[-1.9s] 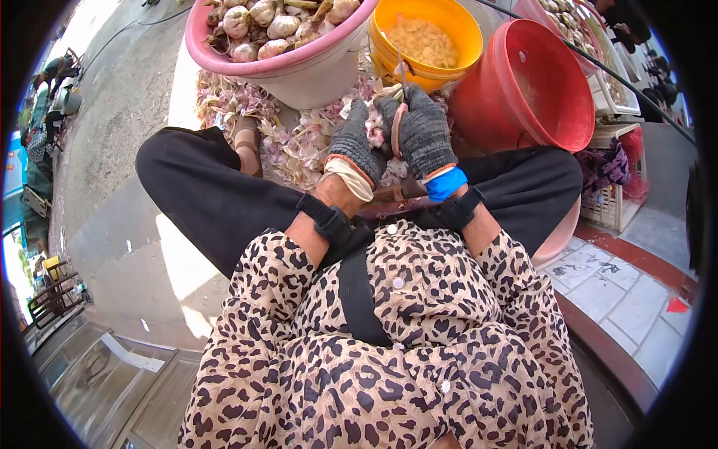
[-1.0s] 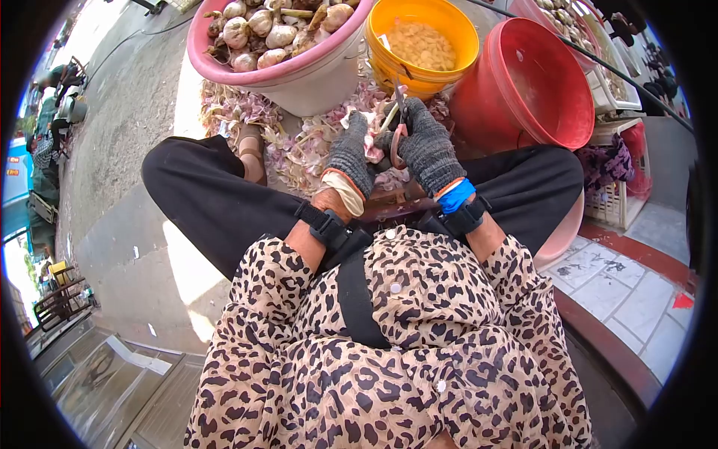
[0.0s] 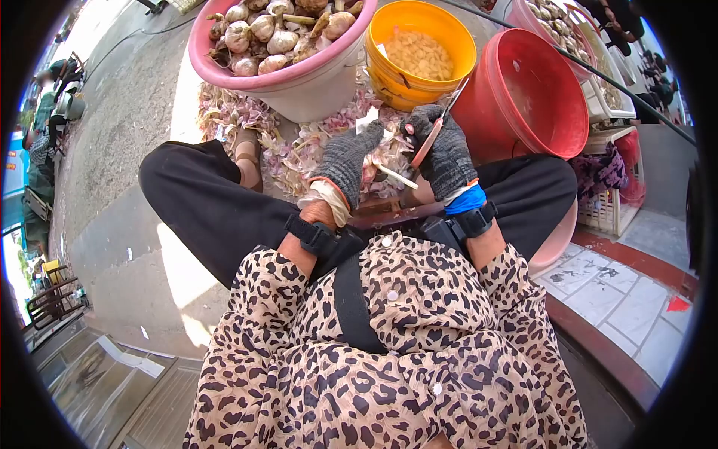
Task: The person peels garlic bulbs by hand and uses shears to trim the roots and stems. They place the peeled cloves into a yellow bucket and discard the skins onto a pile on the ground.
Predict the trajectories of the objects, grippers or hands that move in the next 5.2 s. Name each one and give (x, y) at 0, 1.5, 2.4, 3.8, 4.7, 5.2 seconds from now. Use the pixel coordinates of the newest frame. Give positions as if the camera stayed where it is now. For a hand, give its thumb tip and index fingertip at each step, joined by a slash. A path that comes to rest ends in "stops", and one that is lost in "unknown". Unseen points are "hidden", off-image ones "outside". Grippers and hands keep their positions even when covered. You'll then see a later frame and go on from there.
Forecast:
pink-handled shears: (439, 122) (415, 131) (451, 133) (436, 183) (458, 154) (462, 149)
garlic bulb: (368, 166) (395, 172) (394, 141) (409, 167) (414, 197) (416, 197)
left hand: (379, 161)/(375, 130) (385, 128)/(399, 149) (405, 156)/(392, 135) (413, 151)/(412, 136) (422, 176)/(433, 165) (407, 183)/(422, 160)
right hand: (420, 118)/(420, 118) (405, 142)/(410, 132) (428, 126)/(428, 118) (426, 191)/(420, 174) (434, 155)/(430, 151) (434, 146)/(434, 149)

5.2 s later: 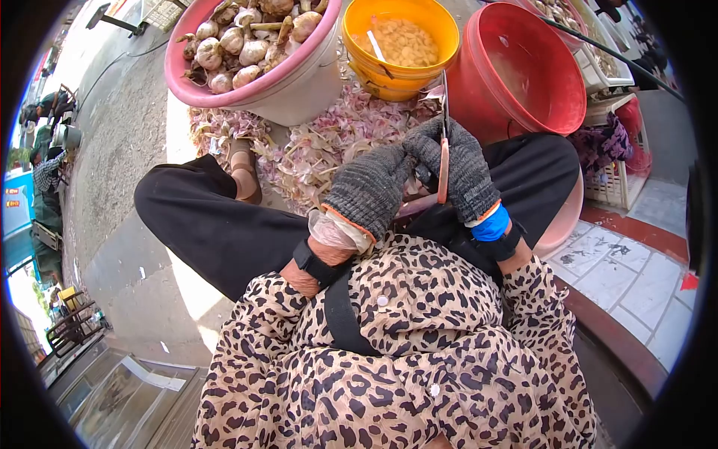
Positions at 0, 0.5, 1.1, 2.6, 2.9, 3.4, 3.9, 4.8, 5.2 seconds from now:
pink-handled shears: (444, 140) (449, 139) (440, 140) (442, 170) (419, 174) (399, 184) (425, 154) (437, 144) (449, 137)
garlic bulb: (400, 197) (402, 196) (398, 201) (390, 203) (388, 188) (377, 197) (371, 193) (390, 187) (362, 182)
left hand: (392, 183)/(406, 156) (396, 183)/(414, 164) (414, 168)/(410, 160) (395, 186)/(404, 169) (390, 180)/(390, 172) (372, 186)/(376, 172) (377, 163)/(381, 157) (387, 175)/(392, 158) (371, 166)/(377, 147)
right hand: (413, 141)/(415, 144) (418, 151)/(414, 150) (410, 157)/(408, 152) (440, 171)/(428, 152) (431, 182)/(416, 158) (410, 191)/(398, 167) (397, 159)/(394, 146) (406, 166)/(400, 147) (424, 154)/(411, 150)

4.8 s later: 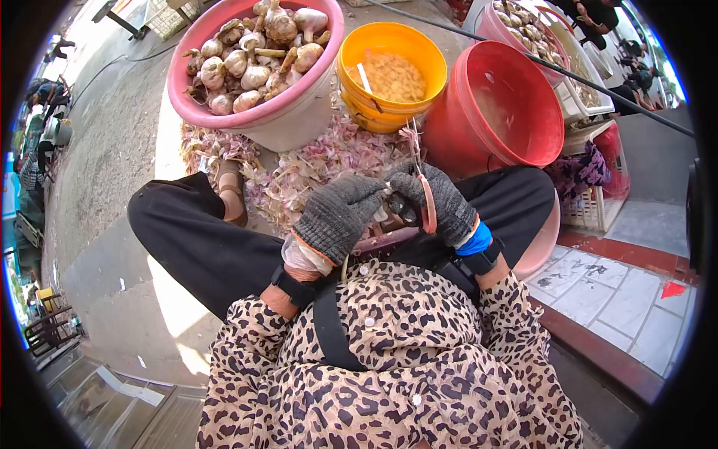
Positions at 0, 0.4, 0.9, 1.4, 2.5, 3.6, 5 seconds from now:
pink-handled shears: (422, 177) (433, 171) (418, 180) (402, 194) (420, 181) (356, 192) (413, 174)
garlic bulb: (378, 216) (353, 210) (379, 217) (368, 230) (354, 182) (351, 207) (356, 207)
left hand: (375, 204)/(380, 189) (362, 196)/(367, 179) (374, 205)/(378, 192) (374, 206)/(375, 198) (351, 181)/(353, 163) (366, 200)/(359, 181) (364, 186)/(364, 160)
right hand: (393, 197)/(388, 179) (410, 186)/(398, 182) (391, 182)/(391, 186) (384, 194)/(389, 186) (419, 177)/(408, 153) (368, 200)/(356, 177) (388, 205)/(381, 184)

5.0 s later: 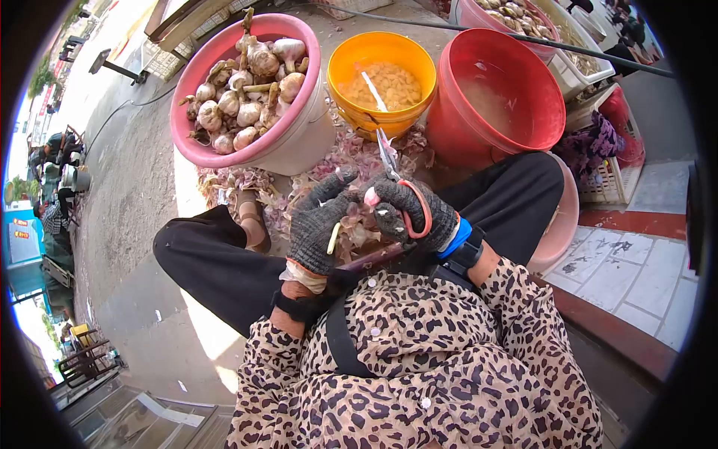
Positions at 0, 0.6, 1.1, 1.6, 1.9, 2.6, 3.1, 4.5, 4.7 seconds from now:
pink-handled shears: (401, 185) (395, 183) (405, 233) (408, 228) (401, 228) (411, 193) (413, 193) (379, 204) (457, 156)
garlic bulb: (352, 224) (359, 215) (363, 229) (367, 232) (364, 232) (373, 235) (369, 235) (365, 239) (367, 221)
garlic clove: (371, 198) (354, 188) (360, 203) (366, 200) (364, 199) (370, 203) (372, 202) hidden (442, 145)
left hand: (356, 204)/(354, 179) (355, 199)/(355, 189) (360, 216)/(363, 203) (365, 211)/(371, 194) (364, 217)/(373, 196) (371, 214)/(371, 195) (367, 208)/(373, 195) (358, 217)/(365, 198) (368, 214)/(364, 184)
right hand: (382, 219)/(370, 201) (369, 201)/(371, 186) (398, 258)/(388, 246) (413, 215)/(393, 263) (409, 233)/(388, 265) (381, 199)/(379, 199) (383, 217)/(380, 205) (383, 205)/(371, 183) (446, 153)/(443, 129)

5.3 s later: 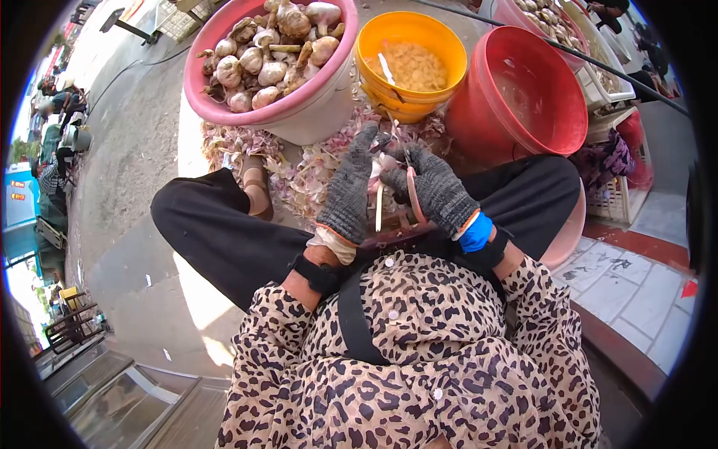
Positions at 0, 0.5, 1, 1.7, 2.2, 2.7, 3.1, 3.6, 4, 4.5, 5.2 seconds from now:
pink-handled shears: (411, 172) (431, 176) (423, 208) (442, 247) (431, 228) (469, 204) (429, 144) (362, 180) (365, 180) (391, 177) (389, 193)
garlic bulb: (380, 171) (367, 156) (384, 172) (371, 198) (350, 199) (301, 190) (288, 171) (351, 176) (340, 179) (361, 171) (353, 187)
left hand: (383, 172)/(375, 134) (371, 176)/(376, 147) (388, 186)/(385, 153) (376, 238)/(377, 184) (370, 227)/(357, 165) (276, 179)/(298, 165) (286, 172)/(296, 153) (350, 167)/(360, 164) (335, 175)/(340, 162) (355, 188)/(361, 169) (367, 208)/(373, 177)
right hand: (390, 176)/(392, 159) (412, 181)/(418, 162) (419, 199)/(417, 189) (427, 256)/(408, 260) (414, 250)/(397, 232) (429, 192)/(418, 169) (426, 154)/(417, 134) (374, 188)/(357, 163) (354, 178)/(348, 159) (370, 178)/(366, 152) (354, 194)/(344, 180)

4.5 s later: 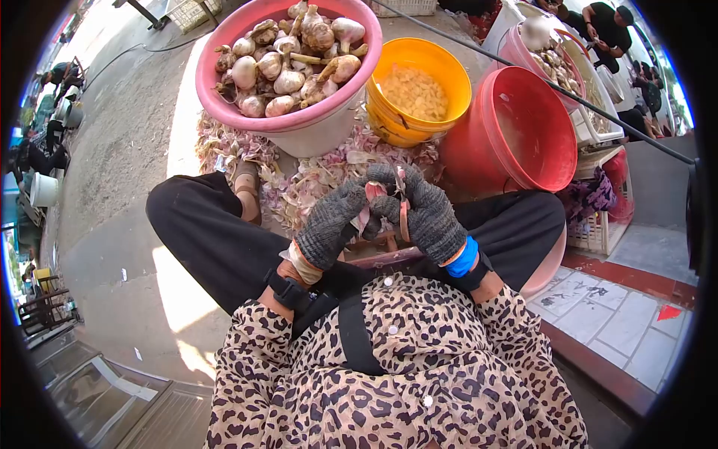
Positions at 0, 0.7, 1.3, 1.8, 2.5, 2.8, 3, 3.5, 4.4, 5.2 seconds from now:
pink-handled shears: (403, 202) (404, 218) (397, 211) (415, 188) (416, 201) (409, 203) (416, 203) (412, 193) (420, 198) (409, 221)
garlic bulb: (375, 193) (369, 209) (364, 227) (362, 219) (359, 232) (358, 235) (354, 233) (359, 227) (357, 227) (366, 238)
garlic clove: hidden hidden hidden (382, 188) (384, 206) (380, 204) (383, 214) (371, 187) (374, 192) (385, 201)
left hand: (367, 209)/(374, 192) (379, 230)/(387, 201) (383, 212)/(391, 192) (369, 206)/(383, 188) (370, 211)/(377, 203) (376, 215)/(384, 203) (374, 217)/(383, 209) (370, 195)/(369, 186) (367, 192)/(371, 184) (378, 215)/(379, 202)
right hand: (382, 201)/(381, 176) (372, 216)/(362, 201) (392, 209)/(383, 177) (387, 195)/(379, 180) (391, 200)/(382, 189) (387, 203)/(380, 191) (388, 209)/(382, 194) (390, 195)/(387, 185) (399, 196)/(385, 201) (392, 223)/(387, 196)

